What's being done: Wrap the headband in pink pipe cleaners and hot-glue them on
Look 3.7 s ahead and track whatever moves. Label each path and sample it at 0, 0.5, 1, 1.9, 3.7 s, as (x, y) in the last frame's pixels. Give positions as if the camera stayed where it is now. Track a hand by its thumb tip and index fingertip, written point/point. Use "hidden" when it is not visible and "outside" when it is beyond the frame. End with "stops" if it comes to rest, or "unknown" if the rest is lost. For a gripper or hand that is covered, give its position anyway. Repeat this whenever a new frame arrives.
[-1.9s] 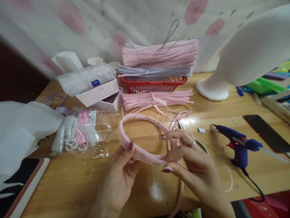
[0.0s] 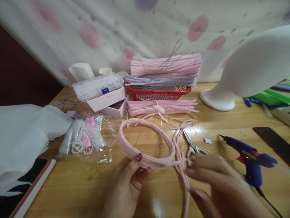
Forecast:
left hand: (145, 156)/(140, 154) (144, 157)/(139, 157) (145, 158)/(140, 162) (150, 156)/(147, 154) (149, 159)/(145, 158)

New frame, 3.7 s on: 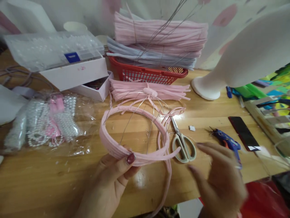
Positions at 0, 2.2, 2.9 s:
blue hot glue gun: (228, 142) (243, 152) hidden
left hand: (133, 154)/(129, 152) (139, 157)/(127, 149) (131, 153)/(125, 149)
right hand: (187, 158)/(197, 147) (219, 149)/(220, 153) (197, 216)/(188, 197)

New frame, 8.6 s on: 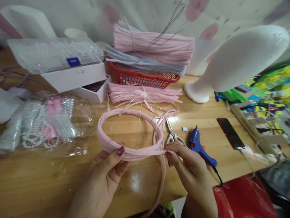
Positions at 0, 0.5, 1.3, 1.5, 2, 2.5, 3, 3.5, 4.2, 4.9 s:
pink pipe-cleaner headband with wire frame: (130, 134) (130, 134) (129, 135) (129, 135) (127, 134) (136, 135) (140, 143) (154, 150) (153, 170) (149, 164)
left hand: (125, 149)/(117, 145) (123, 147)/(118, 141) (128, 146)/(118, 142) (125, 147)/(117, 140) (114, 145)/(107, 129) (118, 149)/(113, 128) (119, 142)/(112, 144) (118, 166)/(92, 149) (123, 176)/(121, 149) (128, 183)/(128, 152)
right hand: (169, 153)/(165, 159) (171, 143)/(168, 150) (169, 142)/(167, 149) (166, 141)/(164, 148) (160, 140)/(164, 145) (166, 146)/(174, 153) (170, 151)/(174, 160) (184, 151)/(189, 161) (199, 175)/(199, 184) (186, 174)/(191, 182)

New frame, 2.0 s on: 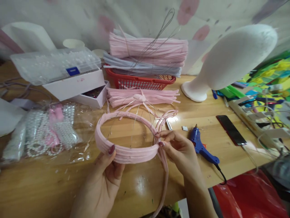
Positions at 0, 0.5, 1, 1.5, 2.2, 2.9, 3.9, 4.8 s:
pink pipe-cleaner headband with wire frame: (127, 137) (137, 138) (141, 146) (155, 151) (154, 171) (150, 165) (150, 158) (153, 153)
left hand: (116, 149)/(108, 134) (120, 152)/(113, 132) (120, 146)/(114, 148) (120, 169)/(94, 154) (125, 178)/(122, 152) (131, 185)/(129, 155) (123, 195)/(123, 200) (142, 164)/(153, 167)
right hand: (160, 141)/(164, 146) (166, 147)/(174, 153) (171, 152)/(175, 160) (183, 150)/(189, 160) (198, 173)/(199, 182) (186, 173)/(192, 180) (184, 167)/(192, 177) (168, 171)/(181, 186)

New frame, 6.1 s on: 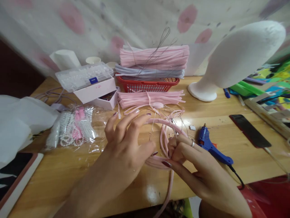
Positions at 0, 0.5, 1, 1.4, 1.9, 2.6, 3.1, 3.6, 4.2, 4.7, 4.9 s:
pink pipe-cleaner headband with wire frame: (161, 144) (158, 143) (162, 141) (163, 143) (159, 147) (160, 145) (161, 144) (161, 144) (191, 129) (207, 139) (182, 134)
right hand: (169, 158)/(179, 169) (172, 157)/(181, 168) (188, 152)/(198, 162) (189, 154)/(199, 164) (181, 158)/(193, 172) (183, 156)/(193, 169) (185, 156)/(194, 167) (184, 154)/(194, 166) (209, 150)/(220, 163) (227, 166)/(242, 179) (197, 166)/(208, 187)

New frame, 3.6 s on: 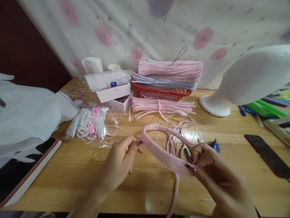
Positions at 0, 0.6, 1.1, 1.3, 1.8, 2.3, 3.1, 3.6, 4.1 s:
pink pipe-cleaner headband with wire frame: (169, 150) (202, 139) (217, 150) (193, 139) (162, 147) (147, 144) (148, 144) (149, 146) (147, 146)
left hand: (140, 139)/(138, 152) (141, 142)/(141, 151) (160, 168)/(151, 186) (153, 171)/(156, 182) (166, 175)/(162, 159) (153, 155)/(154, 151) (156, 150)/(153, 146) (153, 153)/(151, 148) (149, 156)/(147, 152)
right hand: (192, 163)/(202, 177) (219, 161)/(230, 176) (237, 178)/(252, 194) (206, 171)/(216, 193) (179, 164)/(184, 176) (161, 157)/(159, 163) (173, 159)/(161, 153) (165, 157)/(160, 157) (162, 159)/(157, 163)

